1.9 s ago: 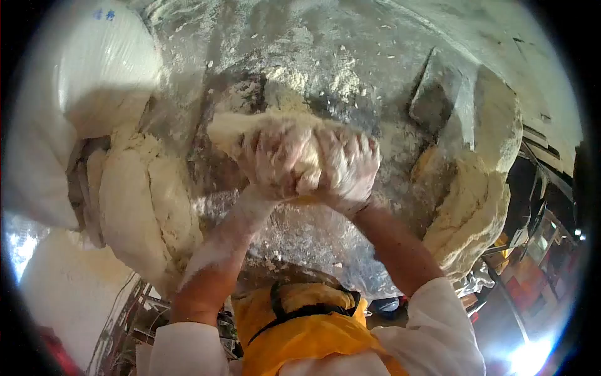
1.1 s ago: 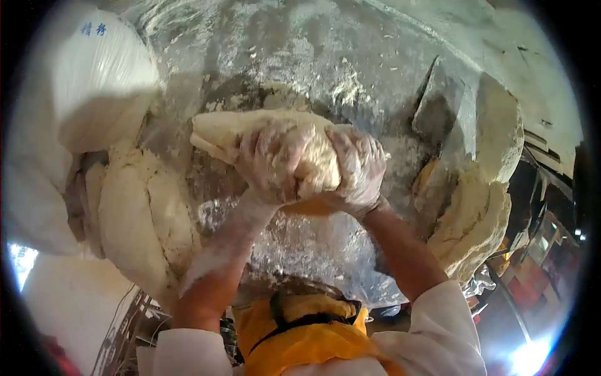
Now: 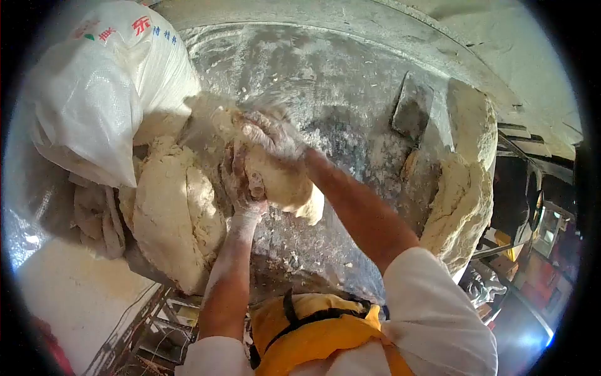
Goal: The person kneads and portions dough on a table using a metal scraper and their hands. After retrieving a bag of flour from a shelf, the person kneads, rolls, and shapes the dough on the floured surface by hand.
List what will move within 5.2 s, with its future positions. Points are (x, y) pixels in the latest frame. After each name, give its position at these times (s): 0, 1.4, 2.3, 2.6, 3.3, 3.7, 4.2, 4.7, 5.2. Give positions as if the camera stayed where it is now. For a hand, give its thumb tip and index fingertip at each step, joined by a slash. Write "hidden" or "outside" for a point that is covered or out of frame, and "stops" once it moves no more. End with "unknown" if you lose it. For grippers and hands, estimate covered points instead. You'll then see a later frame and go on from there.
small smooth dough piece: (277, 174) (352, 112) (318, 200) (315, 199) (308, 188) (320, 230) (302, 155) (303, 198) (292, 134)
left hand: (261, 169)/(241, 145) (295, 210)/(287, 195) (315, 160)/(301, 136) (305, 135)/(299, 126) (308, 162)/(300, 143) (316, 199)/(315, 186) (288, 132)/(279, 116) (311, 210)/(301, 186) (277, 104)/(266, 87)
right hand: (251, 133)/(255, 103) (348, 125)/(371, 91) (306, 157)/(324, 128) (317, 135)/(324, 119) (306, 168)/(300, 128) (315, 243)/(326, 196) (301, 142)/(307, 113) (303, 215)/(307, 188) (287, 122)/(294, 87)

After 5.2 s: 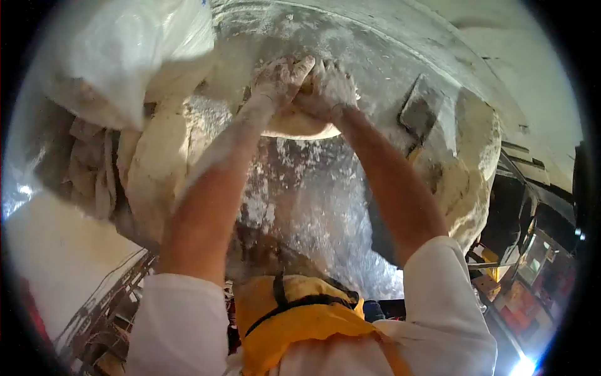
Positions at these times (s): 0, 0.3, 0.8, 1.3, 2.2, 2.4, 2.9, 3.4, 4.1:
small smooth dough piece: (302, 111) (306, 155) (309, 98) (287, 129) (298, 169) (251, 204) (138, 201) stops
left hand: (292, 80)/(283, 62) (311, 155)/(304, 131) (313, 66)/(305, 52) (276, 126)/(259, 100) (297, 174)/(271, 154) (232, 226)/(224, 190) (153, 223)/(117, 201) (148, 205)/(107, 187) (211, 254)/(210, 241)
right hand: (299, 97)/(312, 65) (311, 170)/(321, 136) (306, 108)/(325, 78) (286, 170)/(301, 120) (285, 219)/(320, 175) (245, 274)/(275, 215) (291, 289)/(300, 259) (340, 278)/(359, 254) (325, 305)/(337, 291)

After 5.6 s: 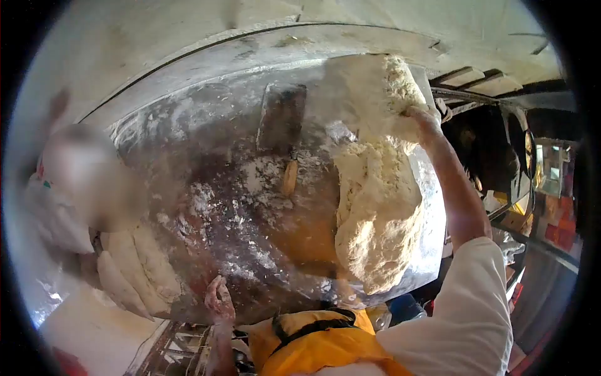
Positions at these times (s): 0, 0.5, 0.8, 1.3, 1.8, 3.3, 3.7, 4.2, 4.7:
large rough oval dough piece: (376, 96) (234, 191) (201, 213) (197, 217) (199, 223) (213, 224) (212, 225) (218, 224) (217, 217)
metal cleaver-style scraper with wooden handle: (283, 124) (283, 124) (283, 124) (283, 124) (283, 124) (283, 124) (282, 115) (349, 93) (438, 141)
left hand: (219, 288)/(218, 280) (204, 272)/(208, 258) (188, 261)/(189, 248) (199, 259)/(192, 240) (174, 240)/(186, 226) (200, 249)/(184, 232) (224, 199)/(206, 176) (222, 202)/(204, 179) (378, 161)/(383, 144)
right hand: (408, 108)/(407, 102) (219, 256)/(204, 198) (237, 274)/(231, 244) (225, 241)/(228, 201) (207, 222)/(210, 193) (261, 205)/(272, 176) (288, 164)/(296, 149) (366, 165)/(363, 163) (438, 155)/(437, 157)

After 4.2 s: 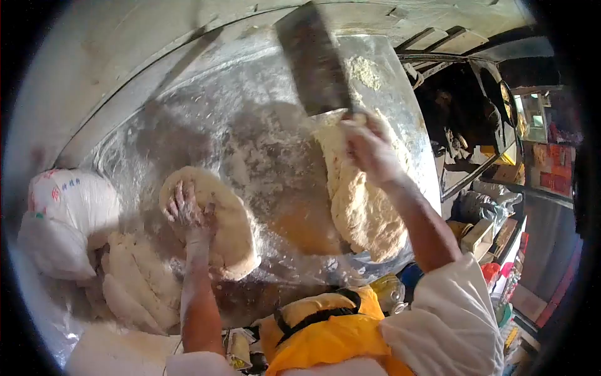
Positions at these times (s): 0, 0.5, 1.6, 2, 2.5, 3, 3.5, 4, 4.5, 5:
metal cleaver-style scraper with wooden handle: (315, 64) (413, 100) (332, 107) (346, 63) (336, 60) (361, 48) (261, 91) (342, 111) (280, 94) (252, 61)
left hand: (212, 199)/(191, 179) (357, 128)/(358, 110) unknown
right hand: (344, 125)/(341, 125) (415, 115)/(415, 117) (357, 115)/(355, 107) (346, 79)/(350, 75) (338, 78)/(341, 77) (384, 65)/(385, 58) (301, 96)/(301, 93) (360, 121)/(359, 116) (314, 94)/(312, 83) (286, 59)/(282, 50)

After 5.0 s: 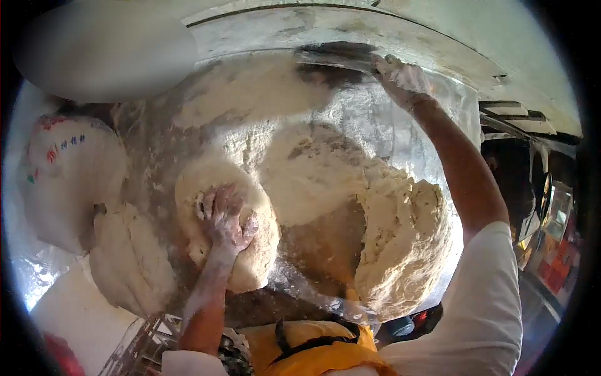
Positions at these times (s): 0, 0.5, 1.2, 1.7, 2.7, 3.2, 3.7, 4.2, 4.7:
large rough oval dough piece: (227, 222) (227, 222) (225, 224) (187, 247) (185, 243) (188, 241) (192, 241) (191, 243) (197, 237)
metal cleaver-style scraper with wooden handle: (336, 60) (347, 123) (328, 175) (289, 203) (306, 68) (367, 104) (367, 103) (371, 164) (312, 258)
left hand: (251, 215)/(244, 190) (254, 210)/(244, 184) (245, 206)/(254, 195) (206, 240)/(197, 223) (175, 225)/(155, 204) (177, 226)/(157, 206) (177, 226)/(158, 208) (172, 225)/(153, 205) (171, 219)/(152, 200)
right hand: (378, 77)/(376, 62) (348, 165)/(358, 154) (308, 213)/(323, 203) (280, 239)/(291, 232) (325, 107)/(333, 96) (349, 138)/(354, 140) (332, 122)/(335, 124) (341, 194)/(348, 191) (310, 293)/(321, 288)

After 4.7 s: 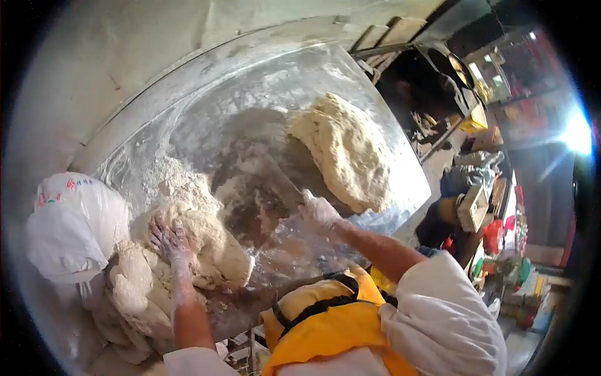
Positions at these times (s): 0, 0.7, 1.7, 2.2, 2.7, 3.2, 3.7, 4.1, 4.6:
large rough oval dough piece: (203, 244) (193, 243) (193, 233) (193, 184) (168, 172) stops
metal cleaver-style scraper with wooden handle: (282, 180) (293, 188) (258, 144) (273, 146) (245, 237) (308, 212) (306, 226) (287, 240) (254, 310)
left hand: (176, 224)/(156, 214) (239, 265)/(213, 255) (222, 240)/(202, 225) (225, 174)/(215, 158) (188, 240)/(170, 226) (142, 296)/(118, 289) (136, 301)/(117, 294) stops
right hand: (299, 209)/(305, 203) (313, 212)/(315, 205) (285, 179)/(278, 157) (298, 182)/(291, 163) (292, 259)/(277, 235) (308, 240)/(310, 228) (310, 254)/(311, 242) (294, 265)/(295, 256) (287, 306)/(273, 297)

